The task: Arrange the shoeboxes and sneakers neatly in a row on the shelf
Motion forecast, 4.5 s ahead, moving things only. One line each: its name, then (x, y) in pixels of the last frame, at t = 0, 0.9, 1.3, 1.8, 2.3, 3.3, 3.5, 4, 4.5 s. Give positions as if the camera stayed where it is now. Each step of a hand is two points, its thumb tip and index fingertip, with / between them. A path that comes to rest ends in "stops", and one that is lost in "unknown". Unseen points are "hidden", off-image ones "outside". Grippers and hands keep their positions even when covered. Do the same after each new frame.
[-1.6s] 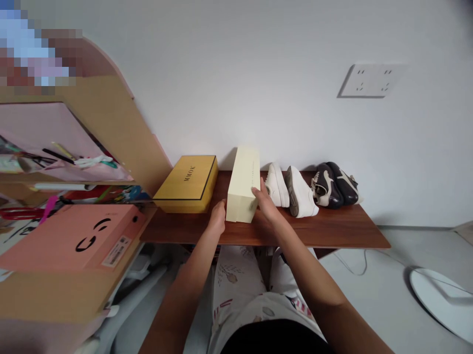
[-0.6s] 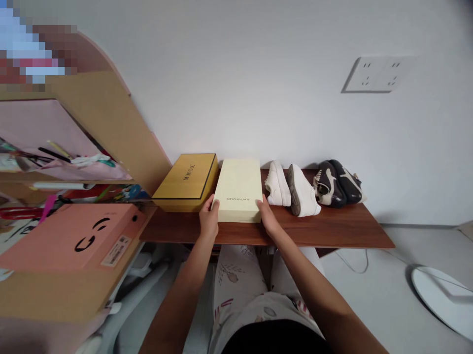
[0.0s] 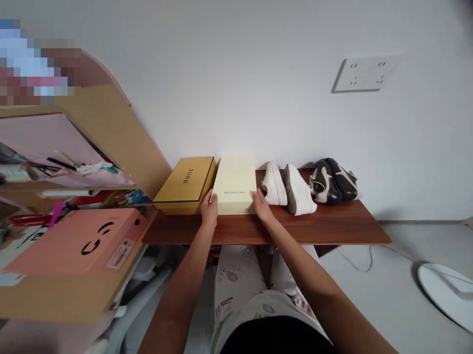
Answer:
white sneaker: (299, 191) (296, 186) (294, 182) (291, 180) (287, 180) (288, 185) stops
black sneaker with cream laces: (324, 183) (324, 183) (324, 183) (324, 183) (324, 183) (321, 180) (315, 178) (314, 177) (315, 182)
left hand: (214, 196)/(211, 192) (283, 199)/(271, 188) (283, 201)/(278, 189) (277, 201)/(276, 191) (277, 197)/(276, 191) (332, 203)/(325, 193) (332, 203)/(328, 192) (328, 199)/(330, 191) (336, 206)/(339, 204)
right hand: (253, 194)/(256, 189) (297, 205)/(299, 197) (294, 203)/(294, 191) (289, 201)/(289, 193) (286, 198)/(285, 192) (342, 195)/(346, 189) (344, 197)/(346, 189) (338, 201)/(338, 192) (338, 202)/(334, 193)

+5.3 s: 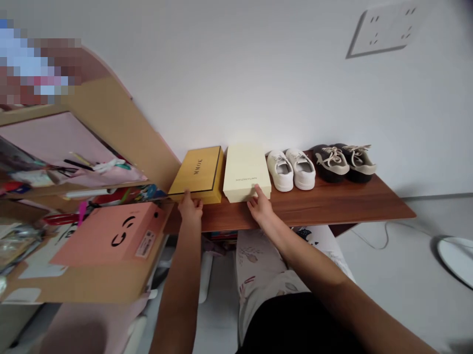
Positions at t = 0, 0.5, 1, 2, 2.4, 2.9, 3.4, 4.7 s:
cream shoebox: (246, 173) (254, 160) (247, 176) (244, 171) stops
yellow shoebox: (198, 174) (184, 167) (197, 179) (199, 174) stops
left hand: (189, 190)/(187, 196) (198, 192)/(189, 191) (206, 209)/(207, 208) (285, 184)/(284, 175) (286, 170)/(283, 170) (276, 175)/(275, 170) (284, 184)/(273, 176) (341, 176)/(329, 166)
right hand: (256, 186)/(256, 193) (242, 179)/(251, 173) (239, 205)/(236, 206) (301, 175)/(307, 168) (316, 171)/(321, 173) (317, 174)/(320, 172) (320, 179)/(318, 174) (372, 178)/(386, 176)

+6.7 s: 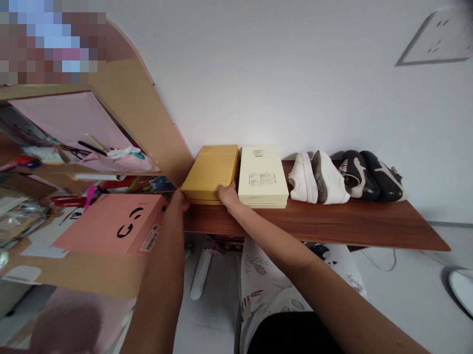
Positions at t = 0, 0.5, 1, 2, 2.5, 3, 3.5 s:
left hand: (189, 184)/(195, 180) (181, 183)/(186, 181) (174, 178)/(177, 176) (199, 193)/(203, 191) (177, 187)/(182, 184) (183, 187)/(183, 181) unknown
right hand: (218, 186)/(233, 180) (217, 188)/(228, 181) (205, 187)/(215, 181) (216, 181)/(219, 170) (201, 184)/(216, 168) (216, 193)/(229, 180) (221, 194)/(235, 175)

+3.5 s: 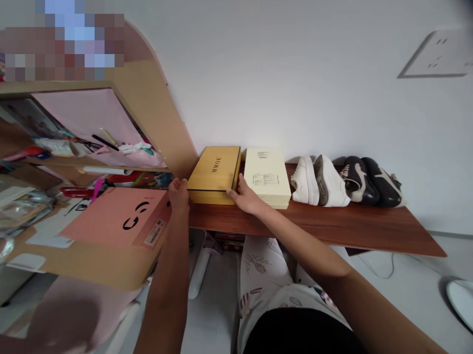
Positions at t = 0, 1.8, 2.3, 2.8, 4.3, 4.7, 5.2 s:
right hand: (227, 190)/(240, 174) (285, 184)/(287, 171) (304, 186)/(299, 175) (293, 194)/(284, 185) (315, 203)/(313, 191) (351, 201)/(350, 201) (329, 195)/(334, 189)

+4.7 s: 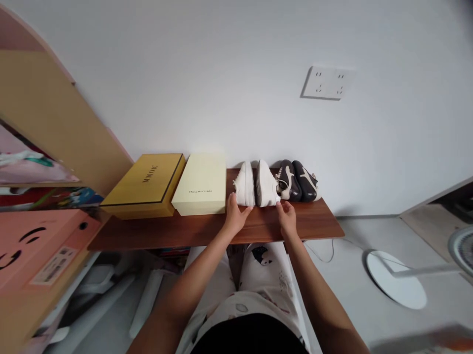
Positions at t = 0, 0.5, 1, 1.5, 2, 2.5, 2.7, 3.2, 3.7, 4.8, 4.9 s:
yellow shoebox: (147, 185) (147, 185) (147, 185) (147, 185) (147, 185) (147, 185) (147, 185) (147, 185) (147, 185) (139, 177) (138, 177)
left hand: (249, 207)/(235, 193) (252, 200)/(241, 189) (250, 202)/(248, 191) (247, 200)/(247, 191) (294, 201)/(285, 185) (296, 198)/(292, 188) (293, 199)/(293, 190) (291, 199)/(294, 192) (278, 216)/(281, 210) unknown
right hand: (278, 201)/(281, 201) (262, 197)/(269, 191) (261, 202)/(263, 191) (257, 200)/(258, 191) (309, 191)/(315, 191) (307, 192)/(310, 186) (305, 195)/(307, 189) (302, 197)/(302, 190) (302, 205)/(301, 200) (186, 194)/(197, 190) (177, 204)/(181, 196)

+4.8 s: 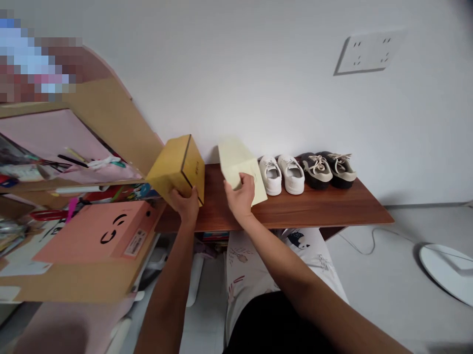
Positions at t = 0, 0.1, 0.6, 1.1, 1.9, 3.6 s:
yellow shoebox: (186, 172) (186, 172) (197, 180) (198, 178) stops
black sneaker with cream laces: (316, 170) (316, 170) (316, 170) (316, 170) (316, 170) (320, 162)
right hand: (229, 183)/(237, 180) (222, 191)/(224, 185) (234, 208)/(232, 209) (234, 205)/(231, 204) (291, 185)/(298, 175) (360, 172)/(364, 170)

